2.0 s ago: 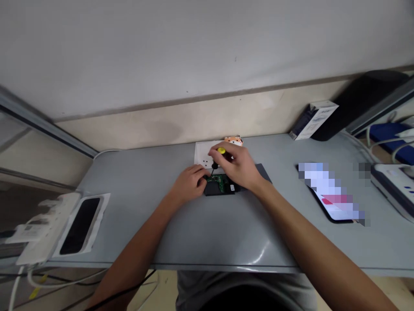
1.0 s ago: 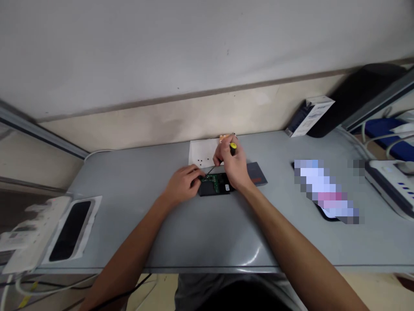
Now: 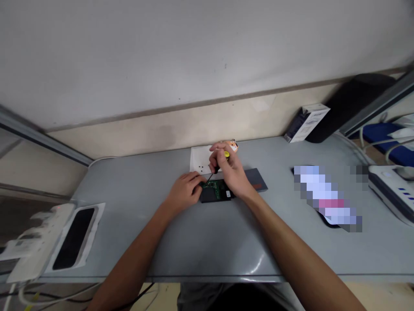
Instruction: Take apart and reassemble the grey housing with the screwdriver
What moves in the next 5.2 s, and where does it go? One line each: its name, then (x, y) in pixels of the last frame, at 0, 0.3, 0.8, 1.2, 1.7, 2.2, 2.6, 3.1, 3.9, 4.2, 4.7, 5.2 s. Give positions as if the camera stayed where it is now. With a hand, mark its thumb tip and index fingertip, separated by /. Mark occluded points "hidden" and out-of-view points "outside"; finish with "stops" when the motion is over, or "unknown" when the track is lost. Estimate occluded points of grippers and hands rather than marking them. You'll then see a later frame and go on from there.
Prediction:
black and yellow screwdriver: (219, 166) (224, 165) (217, 168) (252, 185) (249, 193) (264, 166) (233, 161) (242, 162) (239, 171) (239, 170) (231, 162) (226, 166)
grey vented housing cover: (255, 181) (255, 181) (255, 181) (241, 186) (234, 191) (231, 192) (226, 191) (223, 186) (224, 184) (224, 183) stops
housing base with green circuit board: (215, 191) (216, 191) (216, 191) (215, 191) (217, 191) (219, 191) (221, 192) (223, 192) (225, 190) (224, 190) stops
left hand: (195, 185)/(206, 184) (196, 185)/(206, 184) (198, 186)/(206, 186) (205, 207)/(209, 180) (213, 204)/(215, 178) (219, 206)/(221, 184) (211, 194)/(216, 186) (209, 185)/(212, 189) (206, 184)/(212, 180) (207, 190)/(211, 188) (205, 190)/(209, 193) (203, 188)/(207, 192)
right hand: (217, 149)/(214, 155) (223, 148)/(221, 161) (211, 156)/(215, 158) (249, 196)/(234, 179) (244, 201)/(229, 188) (300, 132)/(260, 149) (239, 155)/(231, 161) (256, 145)/(245, 158) (246, 150)/(242, 164) (246, 151)/(242, 164) (236, 154)/(232, 161) (230, 159)/(226, 165)

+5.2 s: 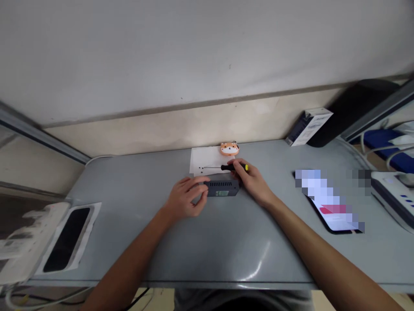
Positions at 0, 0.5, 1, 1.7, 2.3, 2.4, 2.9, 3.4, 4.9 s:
black and yellow screwdriver: (227, 168) (238, 163) (258, 168) (258, 168) (225, 166) (224, 169) (237, 163) (243, 161) (245, 170)
grey vented housing cover: (222, 186) (219, 186) (225, 187) (227, 187) (224, 185) (220, 186) (221, 189) (223, 194) (223, 190)
left hand: (203, 190)/(207, 194) (196, 189)/(203, 189) (219, 189)/(227, 185) (222, 189)/(232, 188) (213, 192)/(220, 187) (207, 190)/(212, 182) (209, 182)/(210, 180) (216, 219)/(220, 184) (201, 188)/(211, 184)
right hand: (231, 161)/(227, 166) (248, 152)/(242, 160) (264, 151)/(265, 160) (262, 152)/(262, 160) (228, 167)/(224, 165) (227, 169)/(222, 167) (246, 153)/(237, 161) (254, 150)/(247, 158) (251, 158)/(248, 167)

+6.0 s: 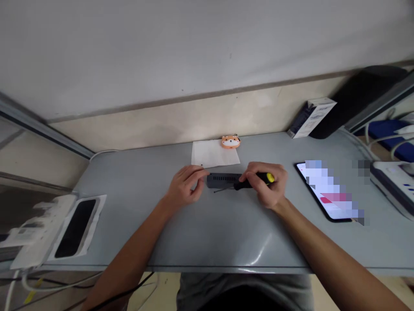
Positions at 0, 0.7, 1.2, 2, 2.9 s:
black and yellow screwdriver: (243, 185) (244, 165) (245, 164) (245, 165) (249, 160)
left hand: (200, 177)/(210, 176) (199, 175)/(207, 174) (201, 175)/(211, 172) (208, 181)/(213, 169) (208, 182)/(213, 175)
right hand: (246, 172)/(242, 186) (254, 152)/(248, 161) (255, 153)/(250, 161) (255, 155)/(250, 163) (262, 147)/(256, 157)

